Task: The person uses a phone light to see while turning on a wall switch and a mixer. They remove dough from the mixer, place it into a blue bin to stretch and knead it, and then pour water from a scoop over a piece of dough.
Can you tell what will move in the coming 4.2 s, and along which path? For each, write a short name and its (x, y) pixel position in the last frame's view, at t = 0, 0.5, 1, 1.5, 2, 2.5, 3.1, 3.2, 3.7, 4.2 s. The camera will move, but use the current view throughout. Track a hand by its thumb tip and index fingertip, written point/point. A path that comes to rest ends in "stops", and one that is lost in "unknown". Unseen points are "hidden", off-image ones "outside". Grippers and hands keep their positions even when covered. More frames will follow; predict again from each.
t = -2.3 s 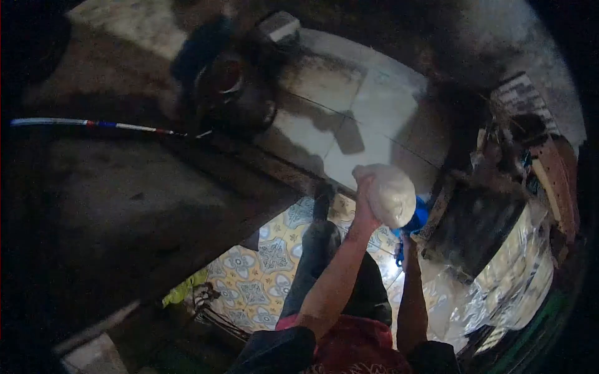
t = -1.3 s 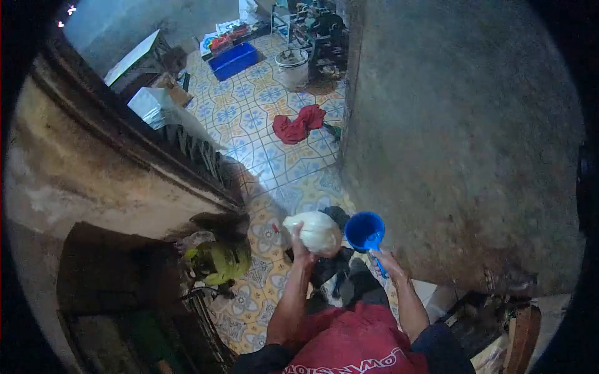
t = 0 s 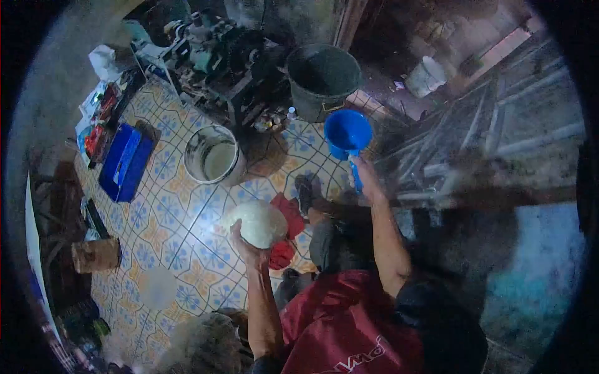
large lump of pale dough: (257, 224) (280, 124) (285, 124) (292, 99) (316, 85) (328, 287) outside outside (449, 362) (476, 332)
blue plastic water scoop: (347, 135) (328, 83) (321, 102) (328, 68) (329, 86) (360, 254) outside outside (456, 364) (482, 338)
left hand: (236, 222)/(242, 213) (269, 116)/(268, 125) (277, 118)/(276, 126) (286, 94)/(286, 103) (308, 80)/(315, 90) (332, 279)/(347, 274) outside outside (454, 361)/(449, 359) (479, 330)/(477, 325)
right hand: (352, 155)/(351, 163) (330, 88)/(332, 90) (318, 108)/(318, 110) (334, 73)/(335, 78) (323, 103)/(320, 106) (328, 271)/(331, 266) outside outside (451, 367)/(447, 367) (476, 347)/(474, 347)

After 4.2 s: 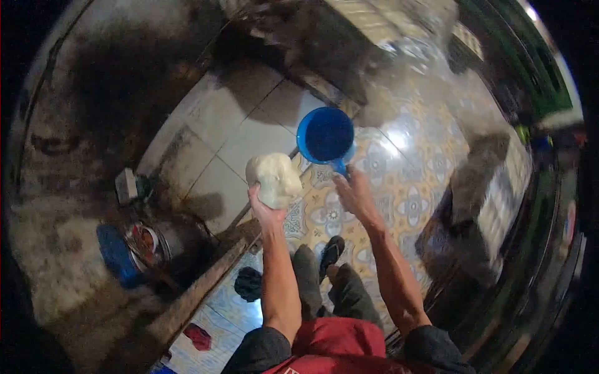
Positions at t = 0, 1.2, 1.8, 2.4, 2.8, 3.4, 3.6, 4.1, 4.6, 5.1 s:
large lump of pale dough: (274, 179) (237, 117) (235, 117) (249, 120) (253, 117) (236, 143) (233, 156) (230, 174) (239, 151) (239, 128)
blue plastic water scoop: (326, 137) (235, 83) (260, 81) (297, 101) stops
left hand: (253, 184)/(260, 170) (231, 116)/(234, 113) (232, 114)/(235, 115) (251, 120)/(248, 119) (257, 122)/(243, 127) (234, 146)/(232, 148) (216, 168)/(220, 160) (218, 181)/(219, 182) (227, 156)/(232, 155) (236, 125)/(228, 135)
right hand: (336, 175)/(338, 178) (254, 88)/(251, 85) (273, 93)/(270, 89) (287, 106)/(290, 109) (257, 106)/(246, 115) (232, 129)/(235, 130) (246, 127)/(250, 126) (246, 135)/(246, 130) (239, 129)/(236, 140) (241, 114)/(235, 123)

